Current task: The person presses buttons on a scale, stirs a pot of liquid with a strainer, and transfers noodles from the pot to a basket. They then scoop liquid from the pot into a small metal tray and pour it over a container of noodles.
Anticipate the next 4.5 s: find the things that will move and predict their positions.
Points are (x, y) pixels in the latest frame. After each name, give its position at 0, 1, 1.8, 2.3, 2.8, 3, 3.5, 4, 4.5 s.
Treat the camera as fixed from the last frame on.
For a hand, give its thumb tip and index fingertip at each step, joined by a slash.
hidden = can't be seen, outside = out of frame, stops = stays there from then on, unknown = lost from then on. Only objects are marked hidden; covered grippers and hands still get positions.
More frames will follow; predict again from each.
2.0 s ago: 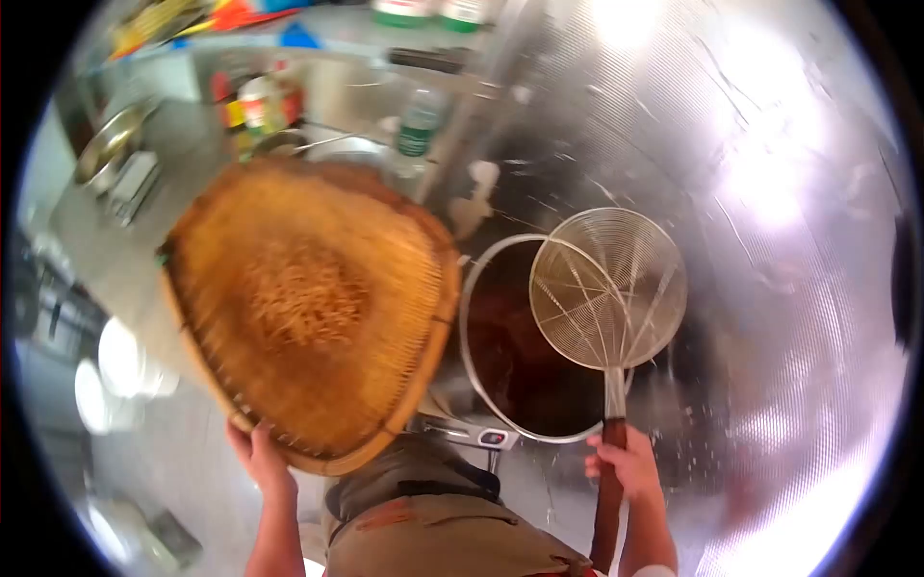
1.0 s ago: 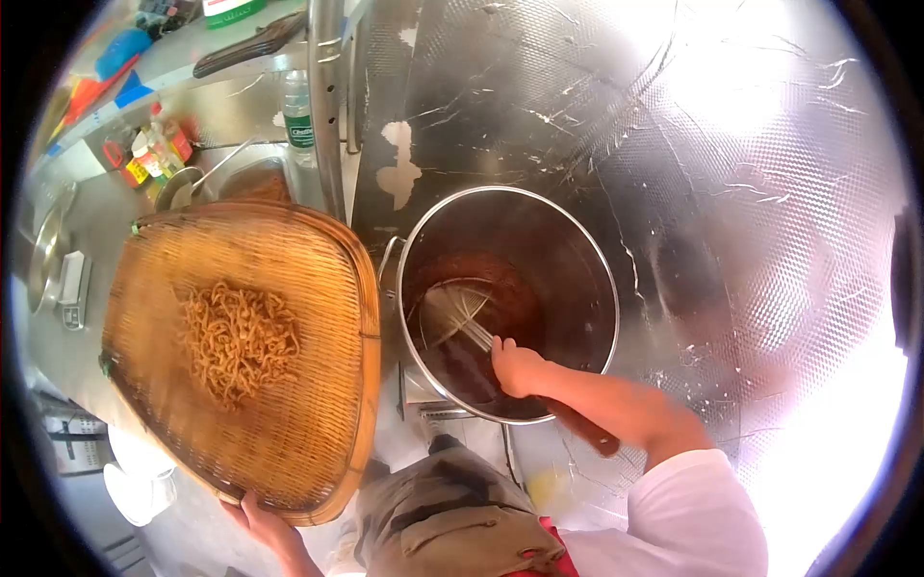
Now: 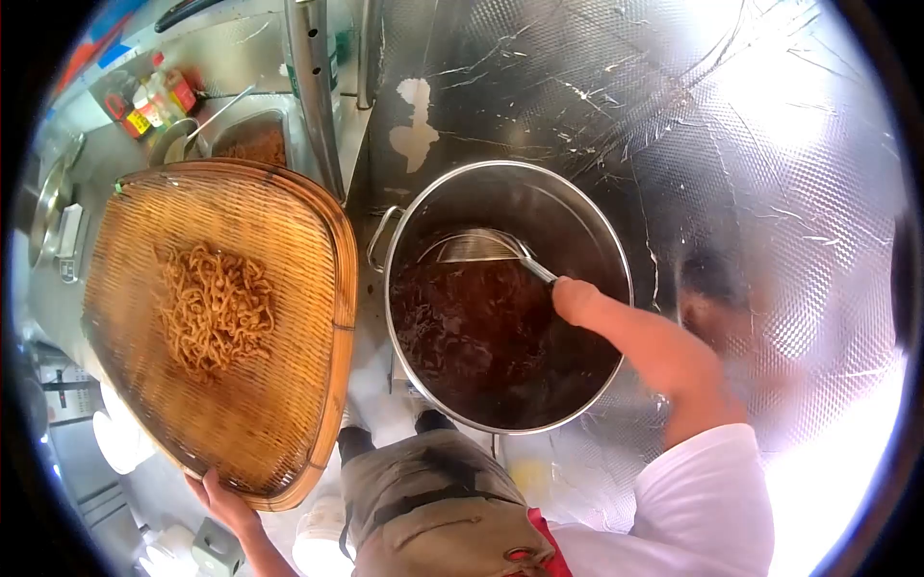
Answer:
woven bamboo basket: (221, 329) (225, 327) (222, 325) (222, 325) (226, 325) (208, 340) (205, 355) (187, 366) (197, 359)
wire strainer with wooden handle: (488, 254) (478, 305) (534, 333) (551, 332) (539, 328) (527, 334) (525, 308) (205, 286) (365, 267)
left hand: (210, 475)/(193, 459) (215, 474)/(198, 458) (204, 462)/(187, 443) (206, 466)/(186, 447) (211, 461)/(191, 442) (206, 468)/(189, 449) (192, 477)/(176, 456) (188, 480)/(170, 459) (193, 479)/(178, 461)
right hand: (569, 304)/(571, 304) (576, 367)/(584, 364) (582, 452)/(596, 459) (550, 485)/(559, 492) (546, 472)/(553, 479) (540, 471)/(547, 479) (539, 500)/(547, 499) (396, 497)/(399, 483) (488, 501)/(476, 479)

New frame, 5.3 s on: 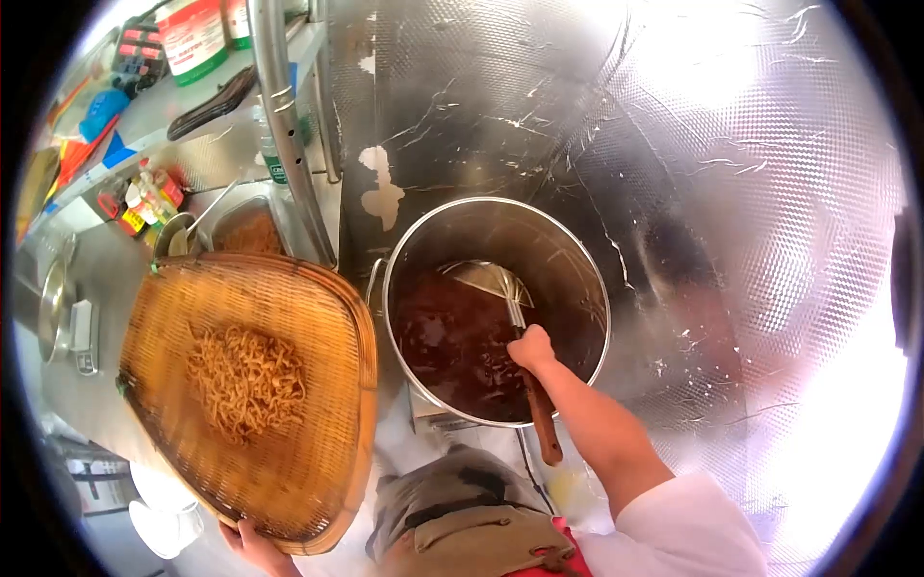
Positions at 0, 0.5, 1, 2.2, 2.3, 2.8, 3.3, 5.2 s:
wire strainer with wooden handle: (497, 291) (465, 338) (473, 307) (477, 334) (459, 331) (480, 312) (496, 328) hidden
left hand: (244, 519)/(226, 503) (243, 516)/(230, 504) (247, 526)/(231, 510) (248, 532)/(234, 520) (248, 531)/(236, 519) stops
right hand: (515, 344)/(526, 340) (513, 386)/(512, 370) (559, 343)/(546, 314) (533, 355)/(540, 352) (541, 349)/(548, 347) (582, 342)/(590, 337) (550, 352)/(562, 349) unknown

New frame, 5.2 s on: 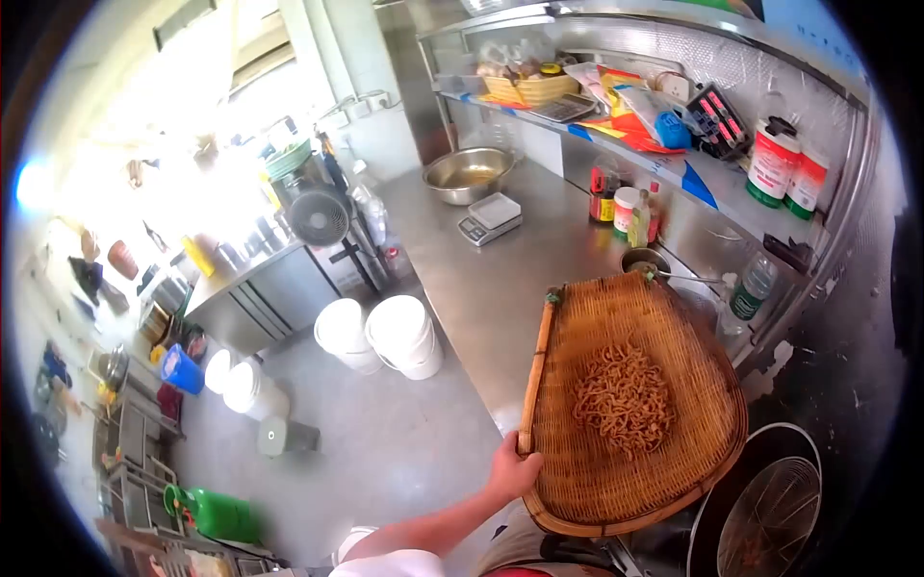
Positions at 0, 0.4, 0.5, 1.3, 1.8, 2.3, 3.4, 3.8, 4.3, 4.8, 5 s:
wire strainer with wooden handle: hidden (764, 512) (786, 485) (740, 393) (794, 510) (760, 500) (743, 488) (761, 497) (716, 524) (749, 511) (767, 513)

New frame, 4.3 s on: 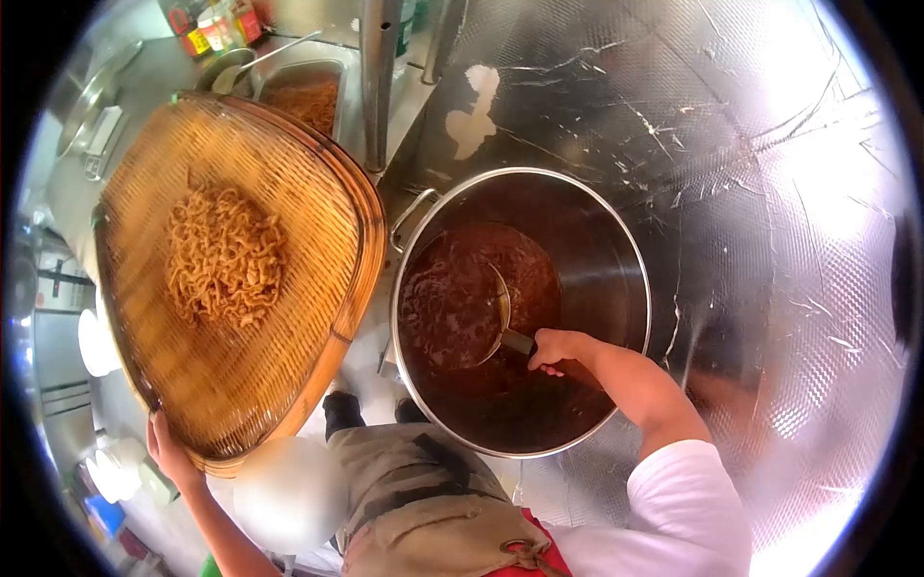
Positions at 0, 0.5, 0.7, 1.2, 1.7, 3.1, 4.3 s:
wire strainer with wooden handle: (488, 320) (512, 308) (541, 313) (566, 337) (546, 355) (564, 303) (507, 344)
left hand: (158, 417)/(165, 413) (156, 413)/(165, 402) (157, 414)/(169, 392) (159, 410)/(167, 374) stops
right hand: (536, 370)/(546, 369) (591, 408)/(601, 407) (600, 450)/(609, 447) (524, 492)/(531, 498) (505, 490)/(514, 494) (560, 439)/(568, 414) (578, 404)/(577, 368)

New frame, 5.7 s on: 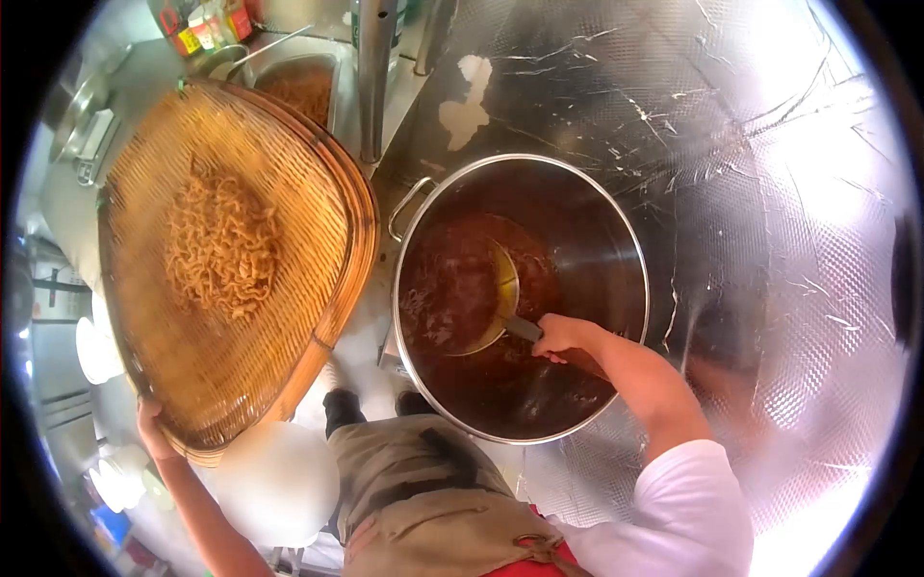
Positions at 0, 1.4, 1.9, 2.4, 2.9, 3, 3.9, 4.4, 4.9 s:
woven bamboo basket: (235, 264) (211, 272) (204, 278) (175, 284) (186, 275) (172, 289) (146, 272) stops
wire strainer with wooden handle: (484, 306) (557, 364) (560, 374) (71, 308) (268, 331) (466, 368) (512, 333) (502, 322) (398, 446)
small rectangular metal tray: (299, 89) (299, 89) (299, 89) (299, 89) (299, 89) (299, 89) (299, 89) (291, 109) (298, 117)
left hand: (152, 405)/(154, 381) (154, 400)/(158, 372) (152, 403)/(153, 373) (121, 398)/(132, 370) (116, 368)/(118, 343) (105, 376)/(108, 350) (339, 335)/(342, 324) (324, 160)/(327, 161) (318, 164)/(321, 168)
right hand: (538, 357)/(547, 353) (509, 487)/(516, 489) (511, 486)/(518, 488) (323, 505)/(323, 470) (418, 523)/(428, 514) (465, 517)/(476, 508) (519, 371)/(516, 371) (537, 371)/(549, 347) (411, 256)/(411, 251)

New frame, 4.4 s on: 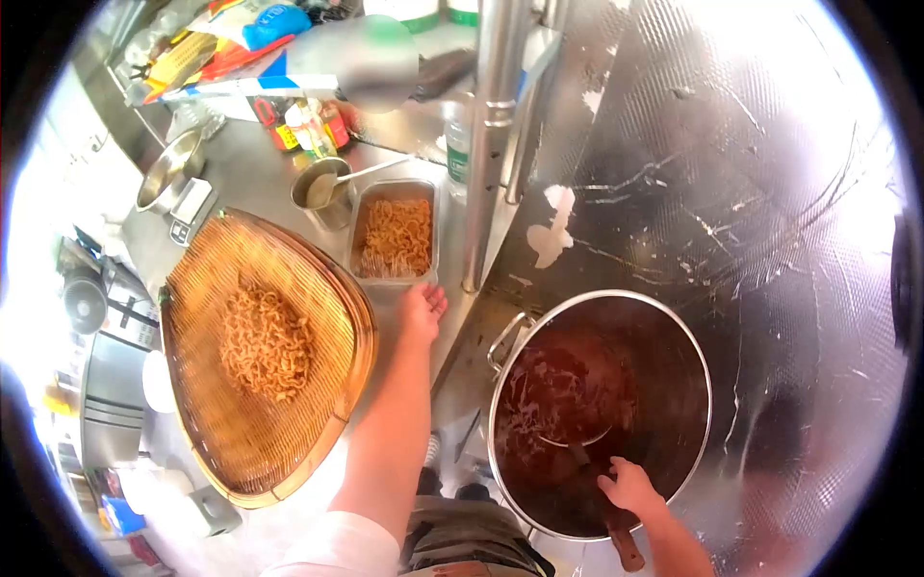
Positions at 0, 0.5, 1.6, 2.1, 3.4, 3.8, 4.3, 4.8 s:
wire strainer with wooden handle: (575, 439) (502, 526) stops
small rectangular metal tray: (396, 232) (403, 247) (434, 313) (547, 394) (576, 421) (581, 415) (594, 411) (594, 421)
clear plastic wrap: (396, 235) (403, 249) (412, 275) (431, 351) (286, 534) (263, 524) (259, 508) (316, 467)
left hand: (427, 286)/(429, 286) (425, 296)/(427, 299) (377, 243)/(382, 247) (313, 329)/(319, 348) (267, 506)/(278, 524) (252, 503)/(263, 518) (260, 506)/(265, 518) (358, 489)/(351, 487)
right hand: (601, 480)/(615, 459) (503, 387)/(503, 380) (485, 321)/(479, 320) (626, 414)/(618, 406) (594, 384)/(595, 383) (596, 374)/(598, 372) (611, 368)/(615, 370) (613, 377)/(616, 378)

